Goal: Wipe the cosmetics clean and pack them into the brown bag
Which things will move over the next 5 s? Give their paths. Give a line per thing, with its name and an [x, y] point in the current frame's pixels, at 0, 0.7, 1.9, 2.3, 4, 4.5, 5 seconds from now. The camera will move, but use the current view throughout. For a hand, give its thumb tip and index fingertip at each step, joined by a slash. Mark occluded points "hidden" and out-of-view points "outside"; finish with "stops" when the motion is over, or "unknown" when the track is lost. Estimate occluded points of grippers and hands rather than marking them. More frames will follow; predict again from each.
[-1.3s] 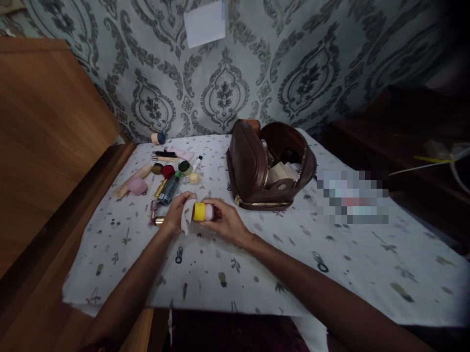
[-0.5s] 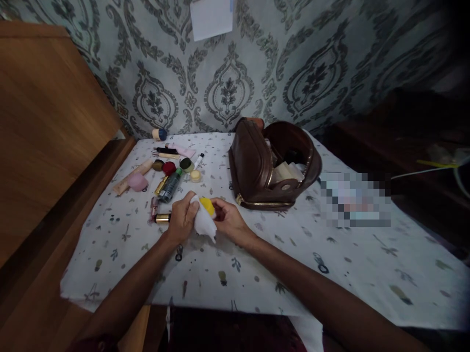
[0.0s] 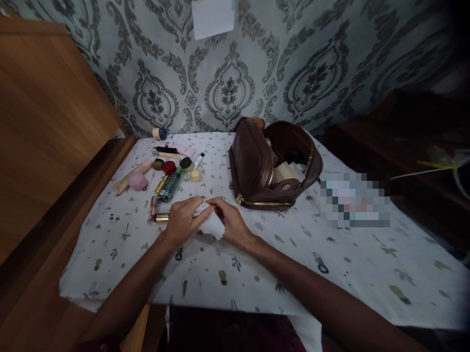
small pink jar with yellow lid: [211, 204] [214, 201] [269, 195] [302, 136] hidden [276, 166] [277, 164]
white wipe: [210, 223] [215, 233] [237, 229] [261, 225] [268, 213] [277, 218] [289, 179]
left hand: [209, 206]/[197, 216] [208, 201]/[212, 207] [247, 189]/[240, 211] [264, 217]/[267, 217] [267, 207]/[273, 202] [278, 212]/[282, 213] [276, 174]/[296, 167]
right hand: [206, 223]/[205, 210] [209, 212]/[205, 192] [263, 212]/[267, 184] [297, 146]/[295, 131] [271, 163]/[273, 168] [287, 173]/[282, 172] [305, 173]/[292, 173]

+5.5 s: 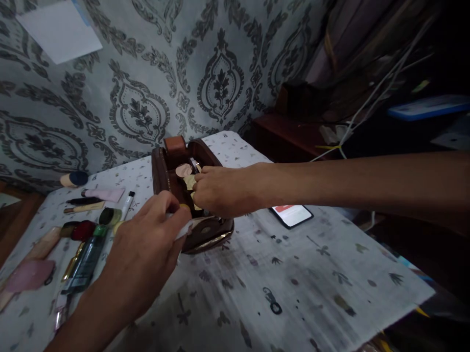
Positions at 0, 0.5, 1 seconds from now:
white wipe: [185, 230] [177, 232] [174, 231]
left hand: [180, 225]/[186, 225] [167, 224]/[181, 229] [172, 223]/[185, 227]

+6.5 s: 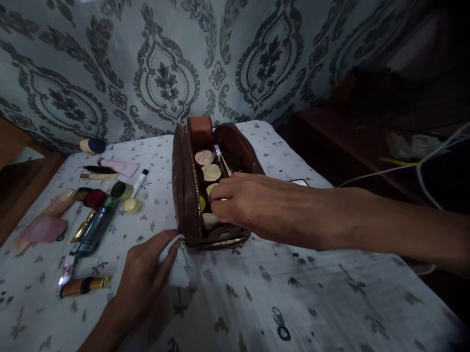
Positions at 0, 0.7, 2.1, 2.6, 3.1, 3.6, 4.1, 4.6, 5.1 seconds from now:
white wipe: [175, 262] [176, 263] [175, 269] [172, 272] [138, 303] [98, 313] [64, 232] [80, 254] [106, 290]
shiny all-gold cosmetic tube: [83, 227] [83, 227] [83, 227] [83, 227] [83, 227] [83, 227] [97, 230] [114, 235] [133, 239]
left hand: [177, 243]/[182, 238] [177, 243]/[183, 241] [176, 247]/[184, 243] [176, 252]/[183, 248] [127, 274]/[155, 258] [97, 307]/[109, 319] [67, 232]/[67, 237] unknown

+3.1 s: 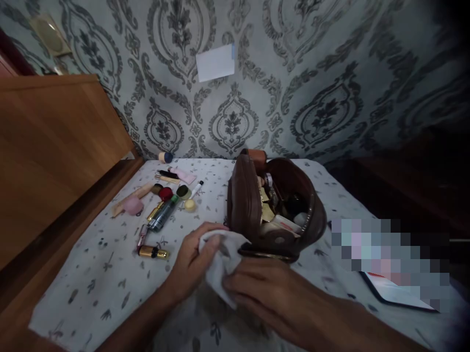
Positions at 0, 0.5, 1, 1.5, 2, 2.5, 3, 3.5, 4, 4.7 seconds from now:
white wipe: [222, 260] [180, 265] [146, 209] [160, 226] [182, 254] [176, 261] [182, 267] [192, 266] [182, 269] [187, 284]
shiny all-gold cosmetic tube: [155, 212] [155, 212] [165, 217] [178, 223] [192, 229] [190, 256] [194, 247] [211, 240] [201, 250] [206, 240]
left hand: [221, 237]/[231, 237] [186, 258]/[182, 276] [149, 210]/[146, 214] unknown

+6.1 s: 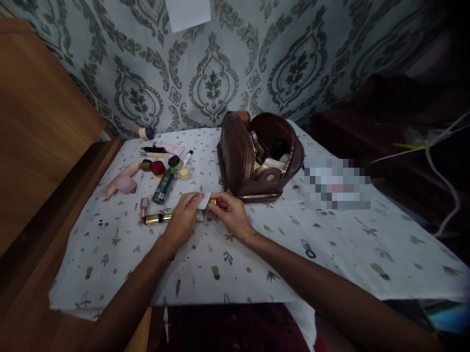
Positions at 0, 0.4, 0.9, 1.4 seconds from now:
white wipe: [204, 202] [208, 205] [195, 201] [212, 216]
shiny all-gold cosmetic tube: [212, 201] [207, 199] [200, 196] [219, 184]
left hand: [193, 207]/[206, 195] [199, 208]/[211, 195] [189, 189]/[193, 191] [206, 199]/[207, 197]
right hand: [207, 205]/[208, 201] [208, 203]/[211, 205] [210, 196]/[212, 199] [228, 193]/[231, 192]

